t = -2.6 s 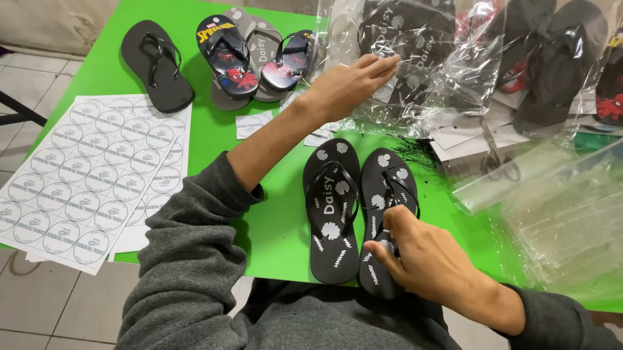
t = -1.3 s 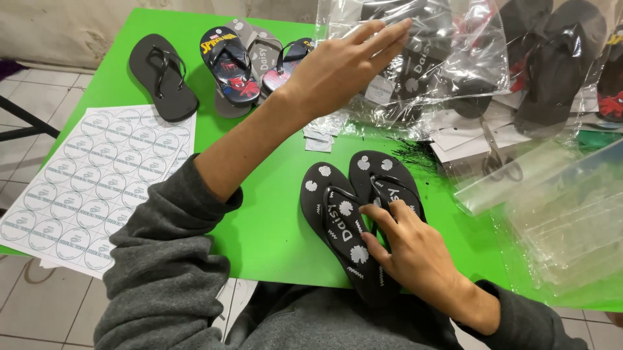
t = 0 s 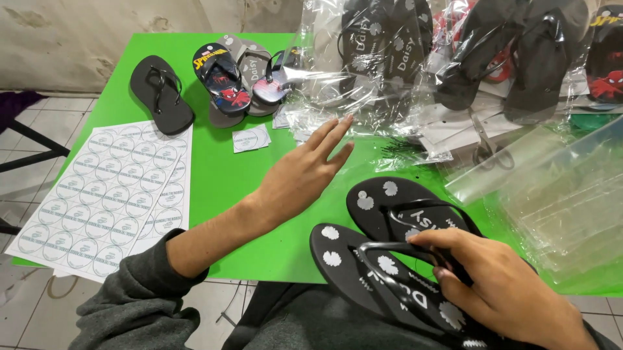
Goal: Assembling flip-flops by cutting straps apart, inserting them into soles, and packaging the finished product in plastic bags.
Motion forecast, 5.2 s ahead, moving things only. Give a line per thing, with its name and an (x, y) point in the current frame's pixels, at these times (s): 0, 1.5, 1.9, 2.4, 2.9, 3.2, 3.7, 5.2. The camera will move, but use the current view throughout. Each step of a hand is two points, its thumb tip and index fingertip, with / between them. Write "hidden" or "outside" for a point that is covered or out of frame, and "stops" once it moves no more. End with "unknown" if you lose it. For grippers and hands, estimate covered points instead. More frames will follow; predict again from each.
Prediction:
pair of black Daisy flip-flops: (419, 261) (424, 242) (417, 226) (408, 226) (392, 218) (396, 203) (393, 202) (389, 209)
clear plastic bag: (355, 83) (325, 132) (332, 136) (328, 145) (324, 144) (329, 149) (329, 158) (339, 183)
left hand: (315, 163)/(351, 143) (312, 218)/(347, 185) (328, 229)/(361, 194) (335, 240)/(371, 201) (348, 247)/(384, 216) (351, 249)/(388, 226) (362, 275)/(375, 261) (417, 166)/(404, 169)
right hand: (444, 272)/(412, 240) (427, 244)/(409, 208) (420, 237)/(408, 195) (404, 231)/(387, 196) (386, 227)/(372, 189) (394, 210)/(387, 168) (396, 213)/(381, 169) (382, 209)/(392, 209)

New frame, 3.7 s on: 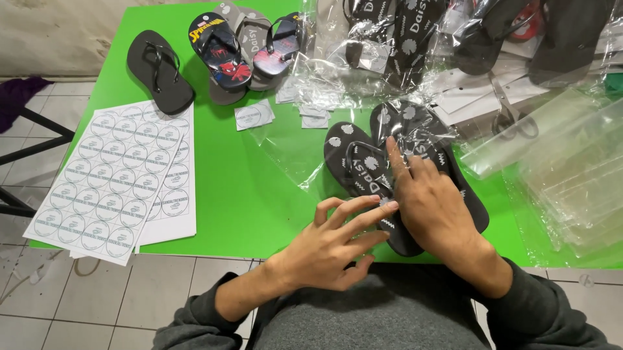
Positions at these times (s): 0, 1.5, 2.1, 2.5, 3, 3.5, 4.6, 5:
pair of black Daisy flip-flops: (404, 177) (400, 184) (396, 172) (389, 166) (386, 163) (378, 163) (383, 164) (387, 162)
clear plastic bag: (336, 131) (346, 159) (371, 161) (379, 162) (380, 170) (376, 176) (385, 183) (384, 183)
left hand: (372, 252)/(385, 238) (431, 138)/(417, 141) (423, 102)/(415, 113) (311, 73)/(306, 63) (304, 78)/(302, 76) (309, 78)/(305, 86) (311, 97)/(316, 108) (314, 109)/(313, 118)
right hand: (407, 188)/(391, 142) (393, 184)/(404, 184) (396, 174)/(396, 135) (391, 175)/(402, 129) (396, 173)/(389, 133) (390, 176)/(378, 140) (394, 174)/(390, 133) (399, 174)/(394, 133)

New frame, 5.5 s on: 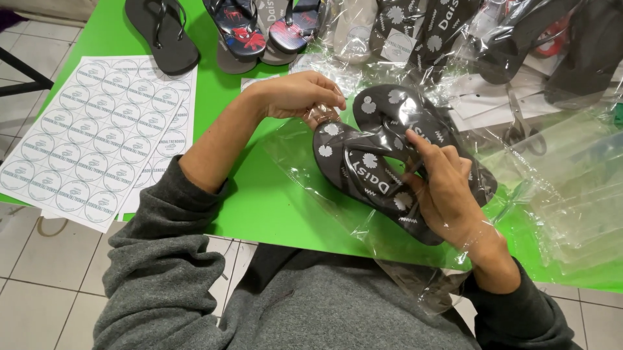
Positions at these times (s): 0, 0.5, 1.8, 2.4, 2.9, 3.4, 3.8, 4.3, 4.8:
pair of black Daisy flip-flops: (399, 160) (391, 167) (383, 170) (378, 170) (378, 169) (377, 166) (366, 168) (367, 170) (373, 160)
clear plastic bag: (394, 185) (392, 189) (391, 190) (388, 187) (388, 188) (386, 186) (379, 188) (378, 186) (381, 191)
left hand: (341, 99)/(344, 107) (342, 100)/(340, 108) (336, 95)/(330, 96) (329, 96)/(325, 99) (327, 93)/(323, 99) (327, 92)/(322, 98) (333, 96)/(326, 102) (321, 85)/(317, 91) (372, 211)/(374, 201)
right hand: (407, 178)/(414, 133) (402, 182)/(407, 132) (389, 184)/(404, 133) (402, 230)/(409, 177) (393, 232)/(394, 201) (385, 230)/(382, 178) (382, 218)/(382, 165) (384, 233)/(384, 201) (376, 219)/(367, 181)

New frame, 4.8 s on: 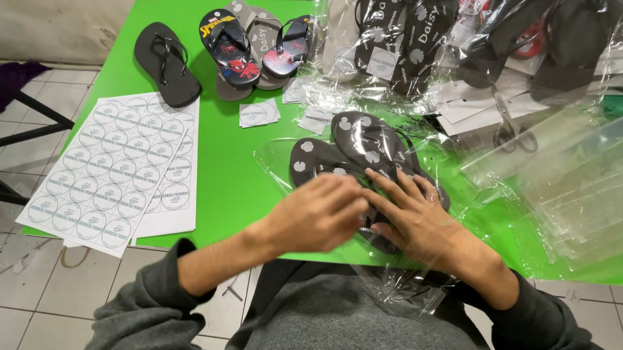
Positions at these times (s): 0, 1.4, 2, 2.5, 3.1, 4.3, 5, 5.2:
small white logo label: (259, 113) (259, 113) (259, 113) (259, 113) (258, 111) (288, 83) (408, 136) (403, 140)
left hand: (364, 218)/(365, 209) (344, 253)/(342, 255) (283, 218)/(288, 203) (237, 125)/(226, 121) (258, 119)/(242, 110) (273, 86)/(277, 80) (384, 138)/(390, 131) (385, 145)/(389, 136)
right hand: (373, 227)/(360, 191) (366, 220)/(357, 174) (441, 280)/(409, 246) (456, 197)/(449, 196) (438, 143)/(436, 140) (416, 151)/(411, 146) (416, 153)/(435, 148) (417, 146)/(437, 146)

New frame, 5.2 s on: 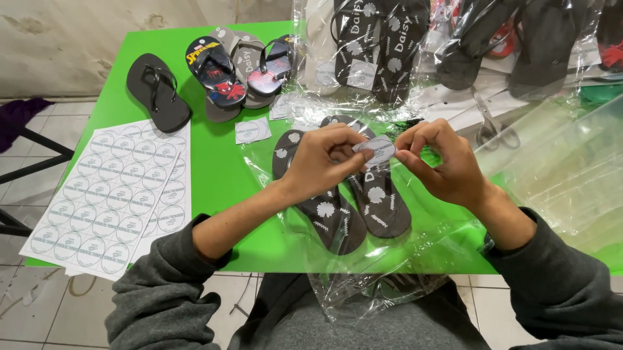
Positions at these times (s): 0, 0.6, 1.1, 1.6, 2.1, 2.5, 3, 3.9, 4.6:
small white logo label: (374, 151) (414, 130) (468, 200) (423, 309) (396, 266) (367, 242) (338, 227) stops
left hand: (366, 154)/(369, 146) (399, 310)/(383, 269) (402, 292)/(378, 267) (393, 265)/(365, 256) (385, 242)/(374, 242) (389, 240)/(376, 240) (339, 138)/(318, 160) (328, 256)/(331, 257) (327, 294)/(321, 288)
right hand: (397, 153)/(415, 151) (439, 126)/(429, 128) (497, 194)/(482, 195) (444, 292)/(430, 314) (426, 289)/(392, 265) (401, 244)/(406, 239) (373, 254)/(342, 232) (507, 225)/(484, 222) (485, 235)/(480, 232)

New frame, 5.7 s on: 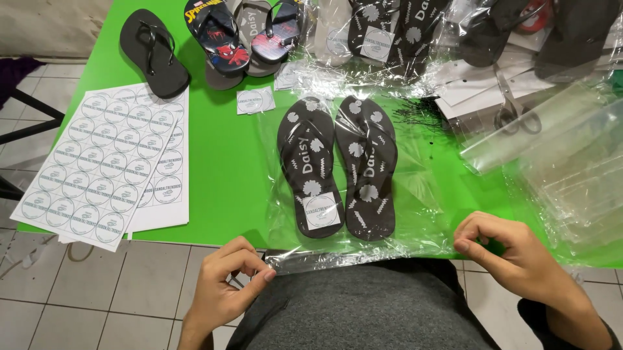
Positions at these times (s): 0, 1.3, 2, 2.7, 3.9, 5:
left hand: (273, 270)/(269, 277) (270, 261)/(255, 277) (289, 277)/(287, 268) (280, 269)/(282, 266) (286, 274)/(286, 267) (266, 246)/(263, 218)
right hand: (460, 244)/(463, 254) (436, 243)/(460, 260) (426, 274)/(427, 240) (445, 253)/(432, 247) (435, 265)/(430, 256) (441, 225)/(433, 196)

